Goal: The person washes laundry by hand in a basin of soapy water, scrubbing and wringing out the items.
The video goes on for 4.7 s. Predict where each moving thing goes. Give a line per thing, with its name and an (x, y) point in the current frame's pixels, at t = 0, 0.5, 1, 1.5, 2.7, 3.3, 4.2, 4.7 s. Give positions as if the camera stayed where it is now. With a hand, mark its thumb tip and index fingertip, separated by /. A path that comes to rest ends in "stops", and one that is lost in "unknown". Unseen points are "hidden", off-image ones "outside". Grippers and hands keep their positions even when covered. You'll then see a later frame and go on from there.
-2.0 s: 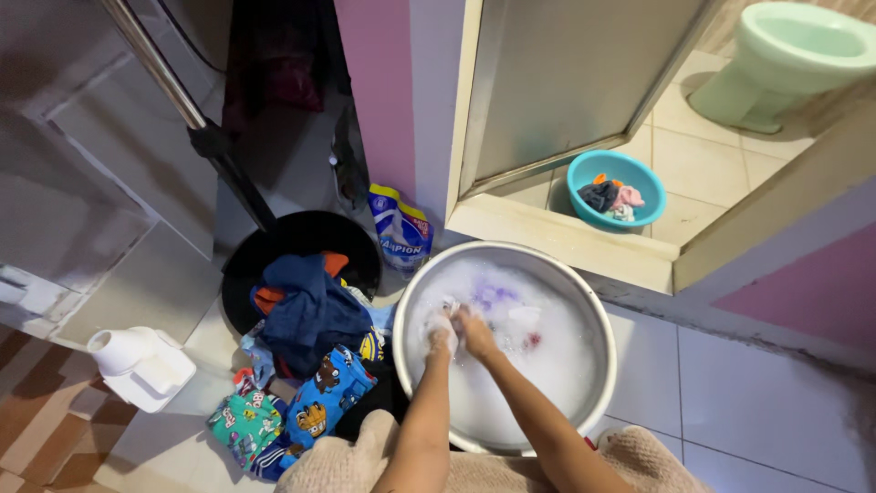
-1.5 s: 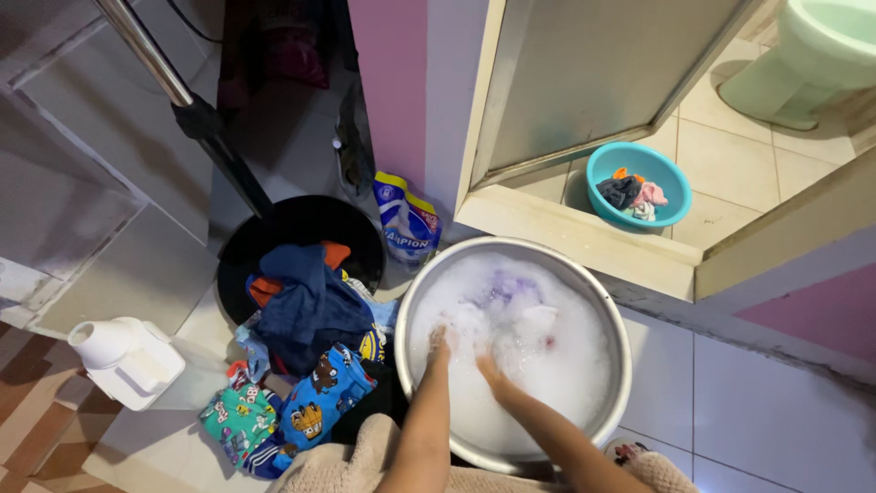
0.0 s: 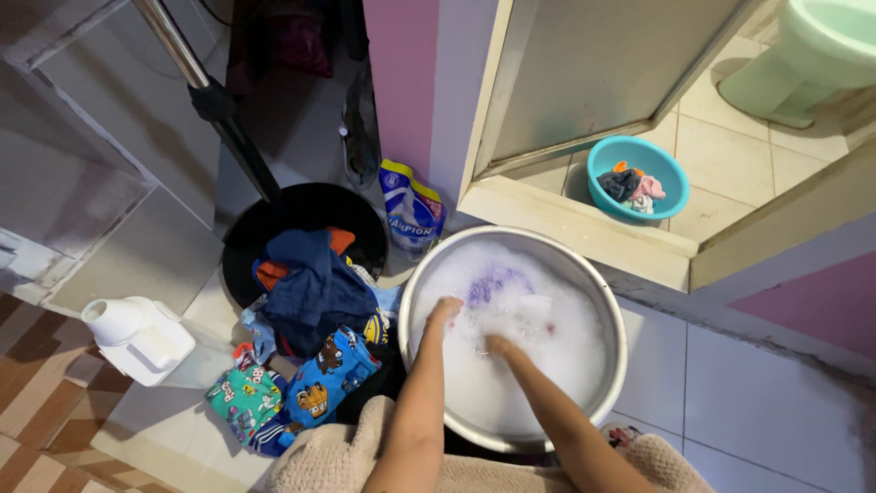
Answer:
small white patterned garment: (468, 329) (492, 279) (515, 268) (462, 318) (506, 258) (489, 292) (467, 317) (501, 281)
left hand: (460, 280)/(461, 299) (488, 241)/(507, 259) (499, 228)/(513, 242) (471, 294)/(468, 296) (481, 235)/(507, 238) (506, 257)/(521, 255) (461, 294)/(457, 299) (505, 277)/(516, 280)
right hand: (472, 331)/(469, 327) (478, 254)/(479, 262) (523, 235)/(522, 235) (473, 334)/(470, 319) (521, 260)/(521, 247) (487, 283)/(487, 276) (464, 341)/(468, 338) (511, 244)/(509, 241)

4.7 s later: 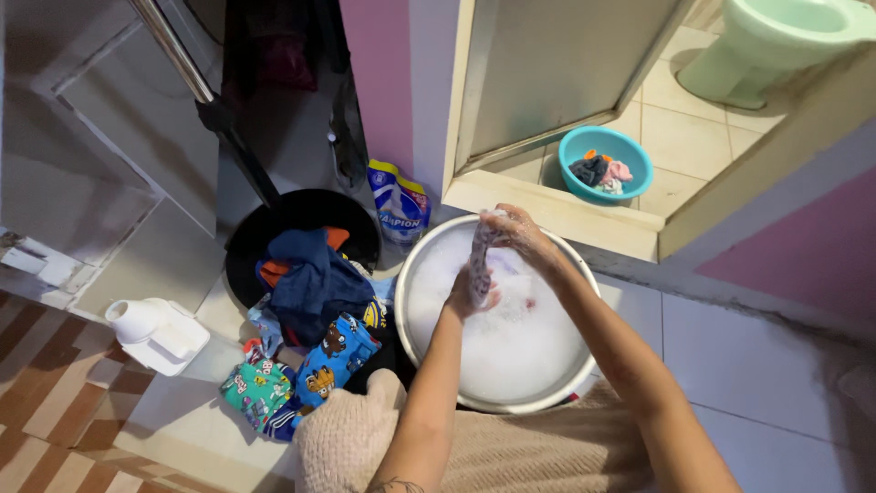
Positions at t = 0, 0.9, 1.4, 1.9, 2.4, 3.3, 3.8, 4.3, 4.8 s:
small white patterned garment: (480, 260) (502, 262) (457, 294) (476, 288) (476, 254) (490, 254) (505, 243) (512, 240) (492, 235)
left hand: (485, 257)/(496, 261) (492, 241)/(506, 249) (457, 276)/(445, 269) (480, 254)/(479, 260) (473, 224)/(489, 235) (513, 270)/(484, 242) (509, 246)/(493, 233) (498, 227)/(522, 231) (495, 230)/(482, 225)
right hand: (486, 224)/(485, 222) (505, 244)/(506, 239) (446, 283)/(449, 281) (465, 284)/(471, 285) (460, 257)/(464, 255) (487, 232)/(488, 229) (524, 220)/(506, 233) (506, 229)/(514, 234) (506, 219)/(494, 219)

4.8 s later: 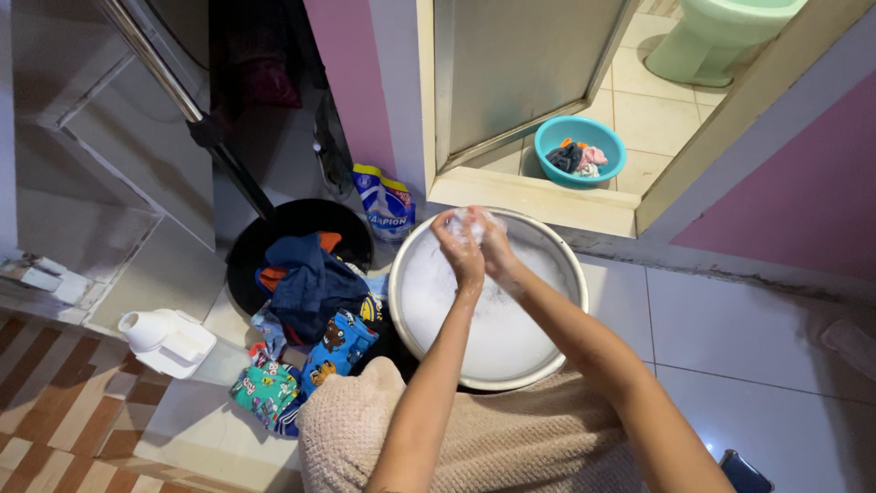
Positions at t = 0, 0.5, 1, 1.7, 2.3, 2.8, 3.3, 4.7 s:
small white patterned garment: (468, 227) (498, 243) (482, 271) (492, 234) (581, 142) (551, 138) stops
left hand: (467, 221)/(454, 217) (529, 288)/(509, 280) (504, 309)/(487, 305) (489, 212)/(483, 198) (492, 223)/(492, 225) (451, 287)/(451, 279) (448, 308)/(440, 296) (446, 314)/(442, 319)
right hand: (478, 211)/(467, 212) (481, 230)/(478, 236) (462, 236)/(469, 248) (505, 229)/(494, 222) (595, 135)/(588, 138) (491, 234)/(487, 236) (448, 310)/(441, 292) (452, 317)/(446, 303)

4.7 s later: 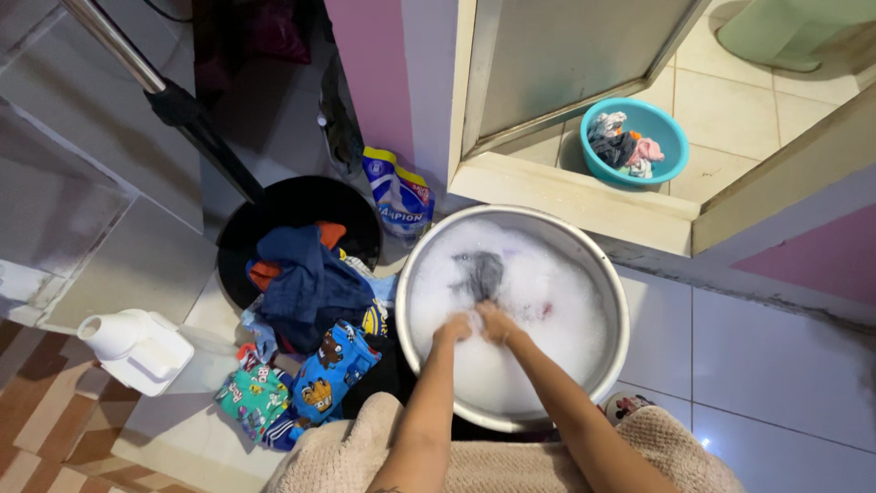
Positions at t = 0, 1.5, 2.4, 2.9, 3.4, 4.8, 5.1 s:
gray underwear: (479, 277) (492, 260) (476, 305) (490, 309) (516, 261) (508, 259) (501, 271)
left hand: (467, 318)/(462, 322) (481, 237)/(480, 218) (465, 311)/(463, 313) (471, 298)/(477, 291) (494, 266)/(504, 232) (477, 239)/(481, 220) (499, 242)/(514, 240)
right hand: (475, 325)/(469, 309) (501, 224)/(500, 222) (482, 300)/(478, 291) (491, 282)/(499, 262) (532, 255)/(516, 251) (540, 229)/(534, 230) (495, 248)/(501, 252)

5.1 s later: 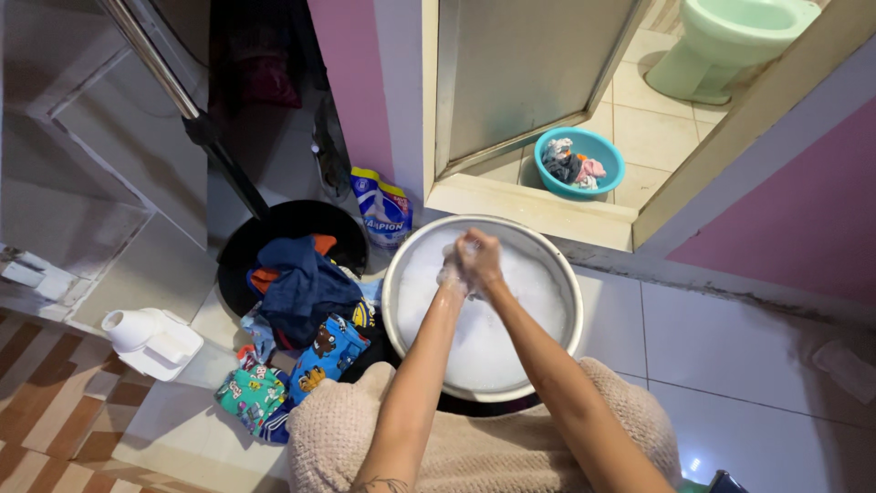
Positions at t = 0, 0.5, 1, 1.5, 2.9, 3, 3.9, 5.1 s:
gray underwear: (467, 260) (485, 286) (476, 277) (453, 257) (469, 274) (464, 276) (471, 270) (465, 243)
left hand: (464, 235)/(477, 233) (491, 242)/(494, 236) (465, 249)/(460, 239) (399, 230)/(419, 224) (468, 243)/(470, 245) (478, 248)/(476, 251) (453, 229)/(471, 231) (445, 228)/(447, 230)
right hand: (460, 238)/(466, 243) (490, 216)/(494, 223) (469, 244)/(481, 256) (493, 229)/(492, 229) (490, 209)/(495, 225) (490, 211)/(490, 225) (454, 240)/(460, 232) (497, 243)/(487, 240)

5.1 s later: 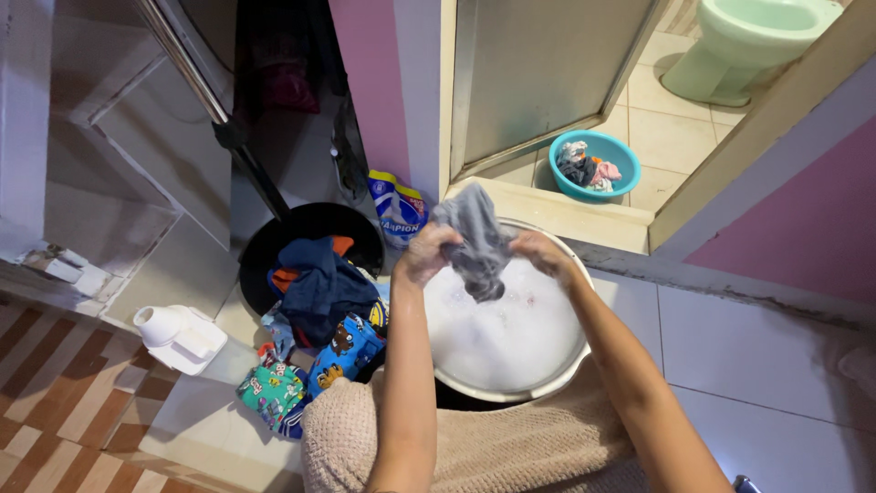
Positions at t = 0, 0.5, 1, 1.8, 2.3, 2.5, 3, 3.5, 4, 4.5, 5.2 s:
gray underwear: (476, 242) (488, 271) (495, 277) (491, 258) (492, 286) (499, 296) (491, 290) (492, 271) (499, 296) (498, 284) (483, 249)
left hand: (458, 228)/(459, 230) (483, 238)/(493, 235) (489, 237)/(500, 240) (445, 214)/(469, 211) (482, 243)/(498, 240) (492, 247)/(506, 243) (497, 270)/(507, 271) (456, 238)/(464, 237) (481, 242)/(496, 243) (512, 247)/(523, 252) (469, 249)/(473, 196)
right hand: (508, 242)/(498, 240) (461, 258)/(469, 258) (498, 227)/(503, 225) (516, 220)/(506, 224) (488, 248)/(484, 237) (474, 275)/(475, 265) (483, 240)/(481, 243) (533, 207)/(532, 210) (475, 245)/(478, 237) (521, 199)/(522, 206) (489, 242)/(483, 240)

